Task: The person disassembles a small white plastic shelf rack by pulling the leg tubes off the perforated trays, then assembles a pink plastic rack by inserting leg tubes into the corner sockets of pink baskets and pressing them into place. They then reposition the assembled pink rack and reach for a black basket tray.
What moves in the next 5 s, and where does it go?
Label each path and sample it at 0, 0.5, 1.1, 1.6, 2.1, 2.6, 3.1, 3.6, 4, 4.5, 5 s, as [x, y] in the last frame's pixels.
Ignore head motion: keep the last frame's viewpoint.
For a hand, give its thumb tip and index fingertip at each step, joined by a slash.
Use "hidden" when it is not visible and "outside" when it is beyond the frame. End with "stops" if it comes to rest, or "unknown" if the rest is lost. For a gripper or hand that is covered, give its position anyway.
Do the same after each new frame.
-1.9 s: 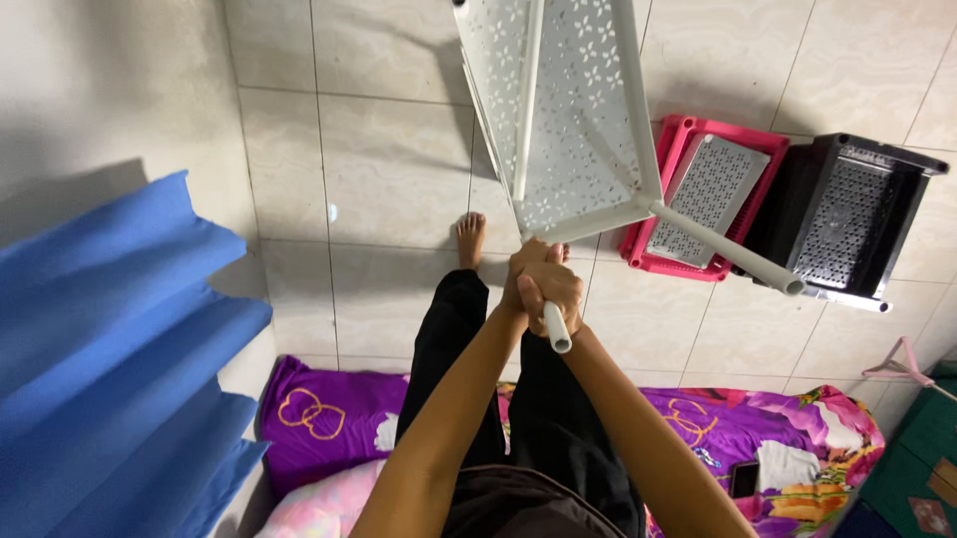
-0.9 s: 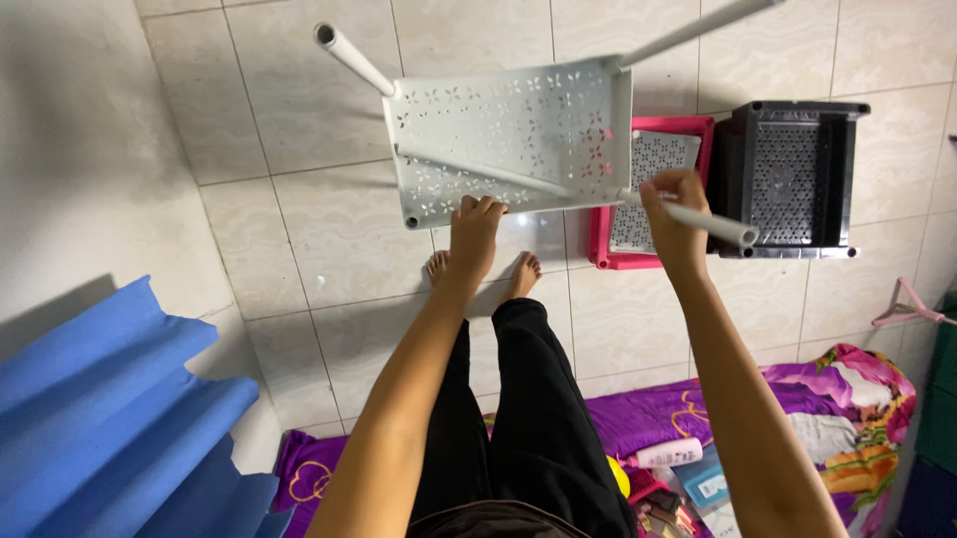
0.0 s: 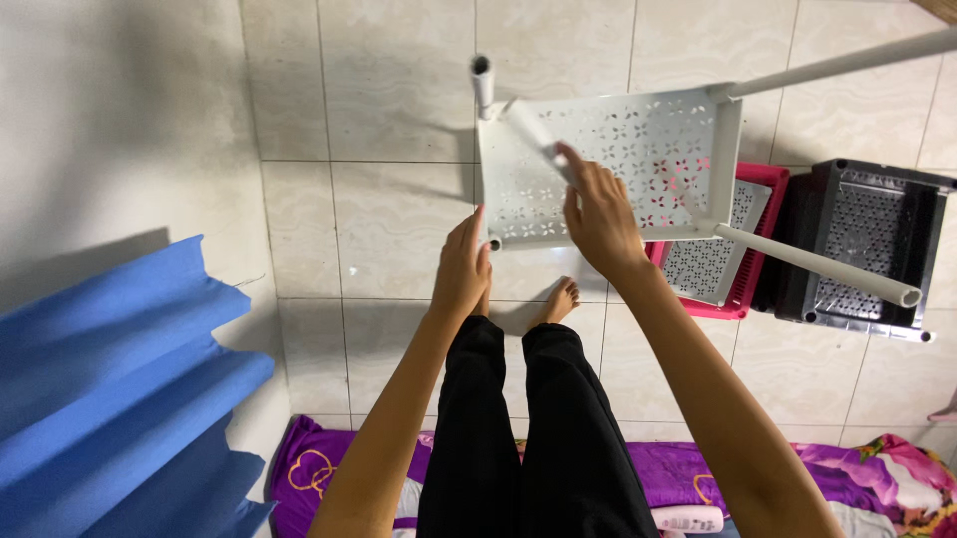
white plastic shelf rack: [610, 164] [586, 165] [587, 165] [582, 161] [596, 150] [599, 161] [593, 169] [582, 186] [593, 244] stops
white leg tube: [550, 149] [574, 226] [586, 242] [516, 285] [503, 283] [459, 257] stops
white perforated tray: [710, 257] [710, 257] [710, 257] [710, 257] [710, 257] [710, 257] [710, 257] [710, 257] [710, 257] [710, 257] [750, 224]
left hand: [489, 245]/[481, 206] [525, 251]/[522, 205] [508, 270]/[521, 215] [535, 280]/[531, 236] [537, 271]/[534, 267] [474, 241]/[460, 209] [439, 197]/[441, 165] [412, 188]/[418, 177] [478, 273]/[471, 259] [616, 270]/[631, 231] [607, 254]/[604, 203]
right hand: [572, 193]/[571, 146] [568, 225]/[565, 212] [602, 211]/[600, 255] [544, 266]/[547, 285] [507, 284]/[504, 278] [588, 280]/[593, 258] [650, 196]/[631, 192] [622, 203]/[610, 201] [606, 240]/[645, 212] [630, 283]/[677, 253] [637, 285]/[670, 251]

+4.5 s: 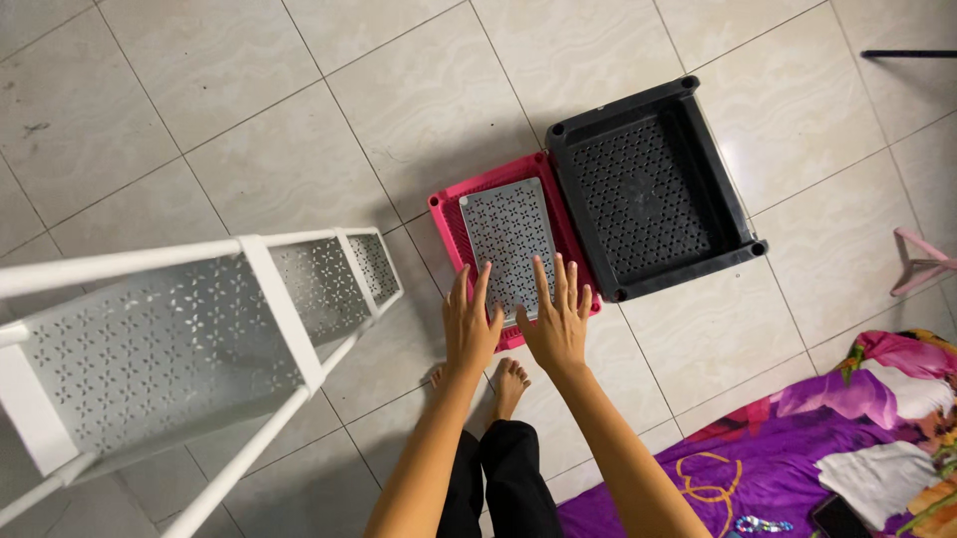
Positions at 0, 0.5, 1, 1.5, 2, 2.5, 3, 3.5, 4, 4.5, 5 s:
white perforated tray: [511, 247] [512, 259] [506, 277] [514, 254] [450, 101] [258, 139] [270, 204] [283, 229] [275, 222] [260, 240] [217, 248]
left hand: [498, 304]/[484, 264] [501, 285]/[466, 243] [464, 279]/[457, 276] [453, 267]/[434, 257] [357, 167]/[310, 154] [157, 216]/[82, 248] [147, 243]/[159, 217] [181, 284]/[190, 257] [174, 281]/[185, 260] [159, 302]/[185, 291] [109, 320]/[167, 295]
right hand: [519, 310]/[538, 261] [549, 297]/[558, 250] [557, 287]/[558, 274] [586, 259]/[576, 217] [660, 6]/[595, 22] [483, 52]/[462, 38] [449, 103]/[439, 83] [470, 106]/[458, 83] [455, 100]/[441, 94] [474, 180]/[456, 168] [442, 180]/[432, 220]

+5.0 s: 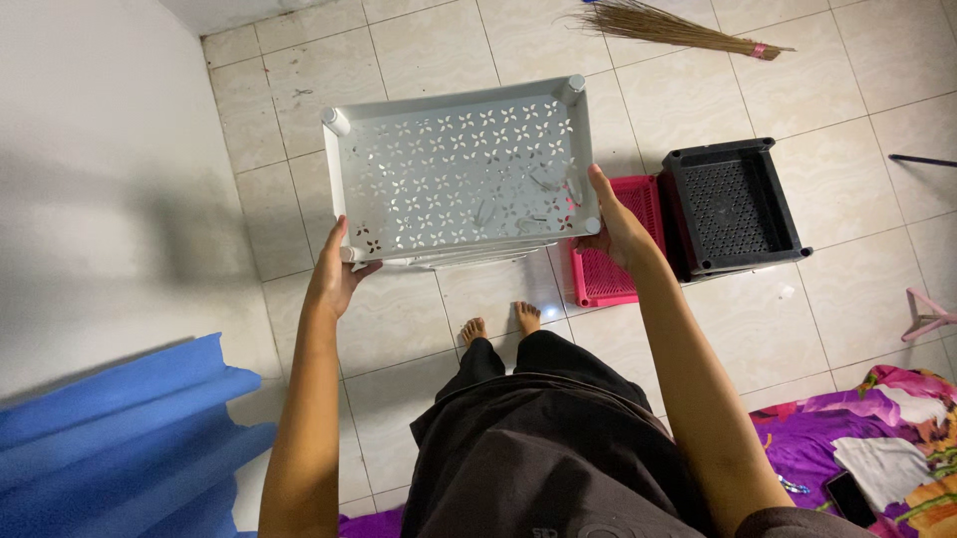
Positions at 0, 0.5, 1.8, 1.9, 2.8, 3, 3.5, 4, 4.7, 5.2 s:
white plastic shelf rack: [471, 259] [471, 259] [471, 259] [471, 259] [471, 259] [471, 259] [471, 259] [405, 249] [413, 245] [473, 241]
white perforated tray: [461, 172] [472, 165] [535, 140] [532, 137] [557, 121] [558, 123] [539, 172] [588, 203] [604, 237] [497, 235]
left hand: [340, 217]/[355, 220] [354, 211]/[370, 222] [433, 243]/[428, 227] [445, 236]/[437, 220] [470, 221]/[461, 205] [471, 229]/[464, 212] [424, 178]/[412, 144] [475, 180]/[473, 162] [480, 208]/[484, 186] [500, 146]/[514, 126]
right hand: [597, 167]/[565, 202] [613, 180]/[582, 204] [480, 210]/[452, 182] [447, 235]/[412, 202] [467, 230]/[440, 213] [461, 235]/[432, 213] [450, 121]/[428, 97] [459, 174]/[470, 162] [469, 191]/[484, 186] [644, 149]/[627, 135]

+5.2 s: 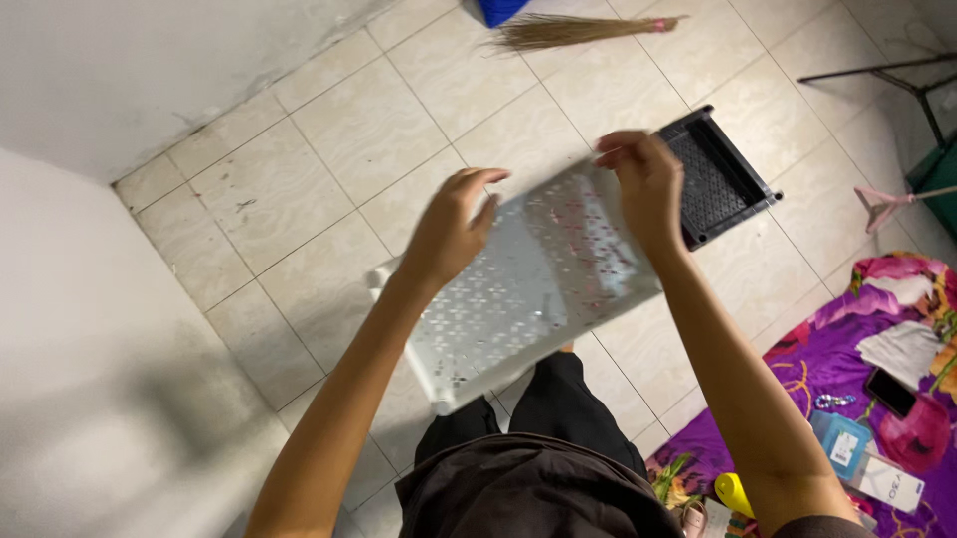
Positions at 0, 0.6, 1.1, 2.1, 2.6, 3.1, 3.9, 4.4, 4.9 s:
white plastic shelf rack: [518, 308] [571, 287] [566, 268] hidden hidden hidden hidden [527, 303] [439, 328]
white perforated tray: [523, 284] [425, 335] [422, 339] [452, 310] [431, 268] [426, 277] [441, 223] [504, 179] [526, 171]
left hand: [496, 200]/[501, 176] [505, 216]/[499, 208] [489, 231]/[474, 214] [486, 209]/[481, 216] [441, 165]/[428, 168] [503, 195]/[483, 161] [409, 241]/[361, 222] [417, 258]/[389, 246] [446, 247]/[422, 235]
right hand: [623, 155]/[604, 149] [505, 232]/[494, 210] [496, 191]/[484, 191] [518, 100]/[531, 151] [550, 150]/[562, 183] [568, 130]/[577, 183] [552, 137]/[566, 183] [459, 266]/[490, 297] [527, 252]/[547, 290]

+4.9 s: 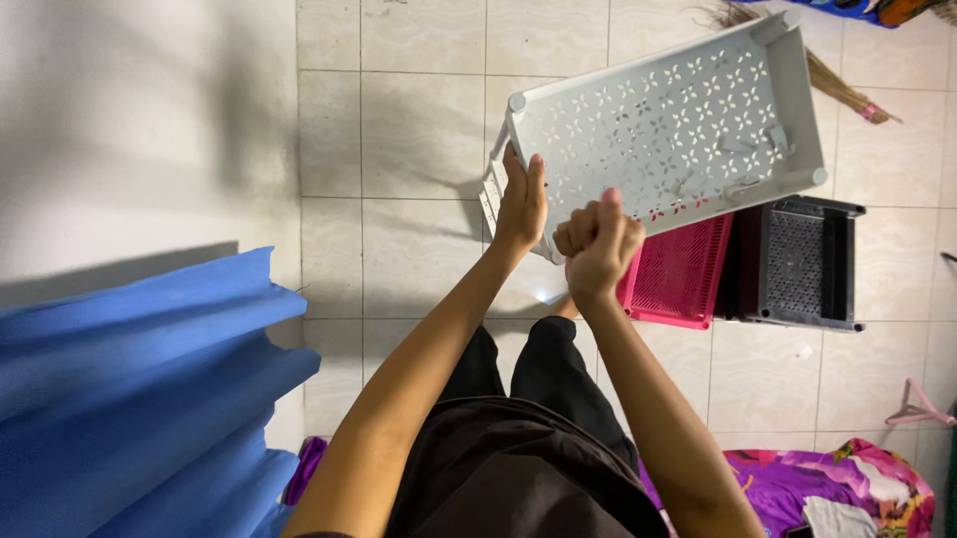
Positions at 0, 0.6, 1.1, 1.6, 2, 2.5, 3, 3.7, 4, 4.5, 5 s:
white plastic shelf rack: [493, 202] [499, 193] [497, 191] [538, 196] [572, 200] stops
white perforated tray: [665, 131] [671, 152] [658, 162] [618, 132] [652, 100] stops
small white plastic hook: hidden hidden hidden [637, 150] [656, 150] [536, 179] [525, 169] hidden hidden hidden hidden
small white plastic hook: hidden hidden hidden hidden hidden hidden hidden hidden [595, 136] [572, 140] [551, 151]
left hand: [537, 156]/[521, 135] [547, 177]/[535, 165] [533, 191]/[510, 182] [480, 115]/[479, 99] [478, 105]/[456, 61] [511, 181]/[521, 177] [515, 167]/[518, 162] [545, 163]/[554, 138] [546, 156]/[548, 147] [542, 143]/[539, 140] [547, 145]/[542, 149]
right hand: [612, 199]/[599, 248] outside/[590, 77] [476, 53]/[479, 100] [629, 148]/[633, 141] [649, 153]/[649, 142] [546, 179]/[544, 169] [535, 162]/[530, 159] [630, 125]/[617, 96] [587, 145]/[593, 124] [569, 145]/[568, 131] [562, 144]/[558, 135]

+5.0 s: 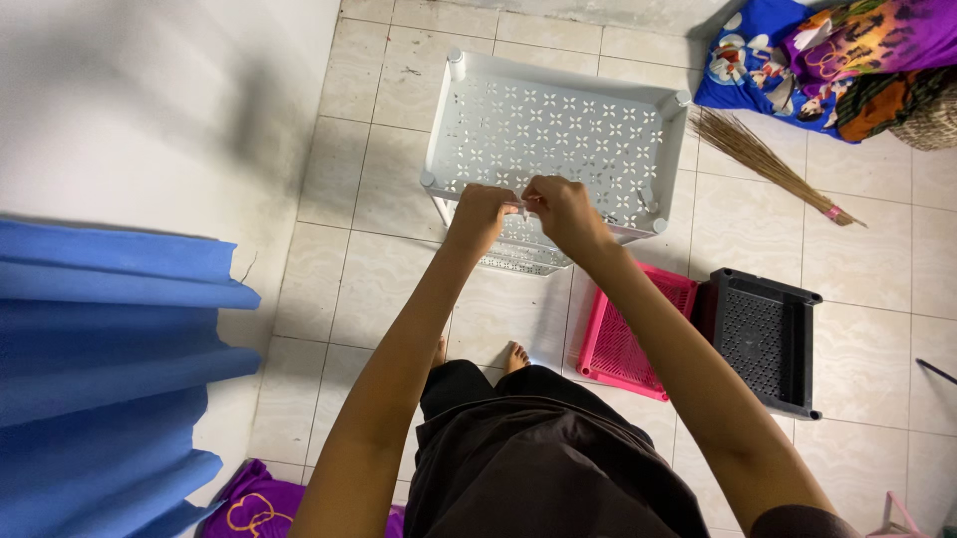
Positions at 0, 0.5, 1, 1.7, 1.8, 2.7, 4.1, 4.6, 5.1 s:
white plastic shelf rack: [523, 247] [523, 247] [523, 247] [523, 247] [523, 247] [523, 247] [523, 247] [504, 235] [483, 190]
white perforated tray: [556, 145] [556, 145] [556, 145] [556, 145] [556, 145] [556, 145] [556, 145] [532, 152] [491, 77]
left hand: [520, 203]/[516, 207] [507, 227]/[510, 208] [560, 219]/[561, 215] [533, 217]/[538, 205] [534, 213]/[539, 210] [535, 228]/[538, 211] [531, 201]/[525, 180] [416, 148]/[414, 148] [391, 103]/[400, 117]
right hand: [530, 203]/[528, 194] [517, 207]/[518, 204] [550, 221]/[566, 218] [566, 211]/[567, 198] [565, 217]/[564, 203] [585, 185]/[591, 171] [603, 193]/[625, 172] [599, 180]/[602, 185] [598, 132]/[588, 137]

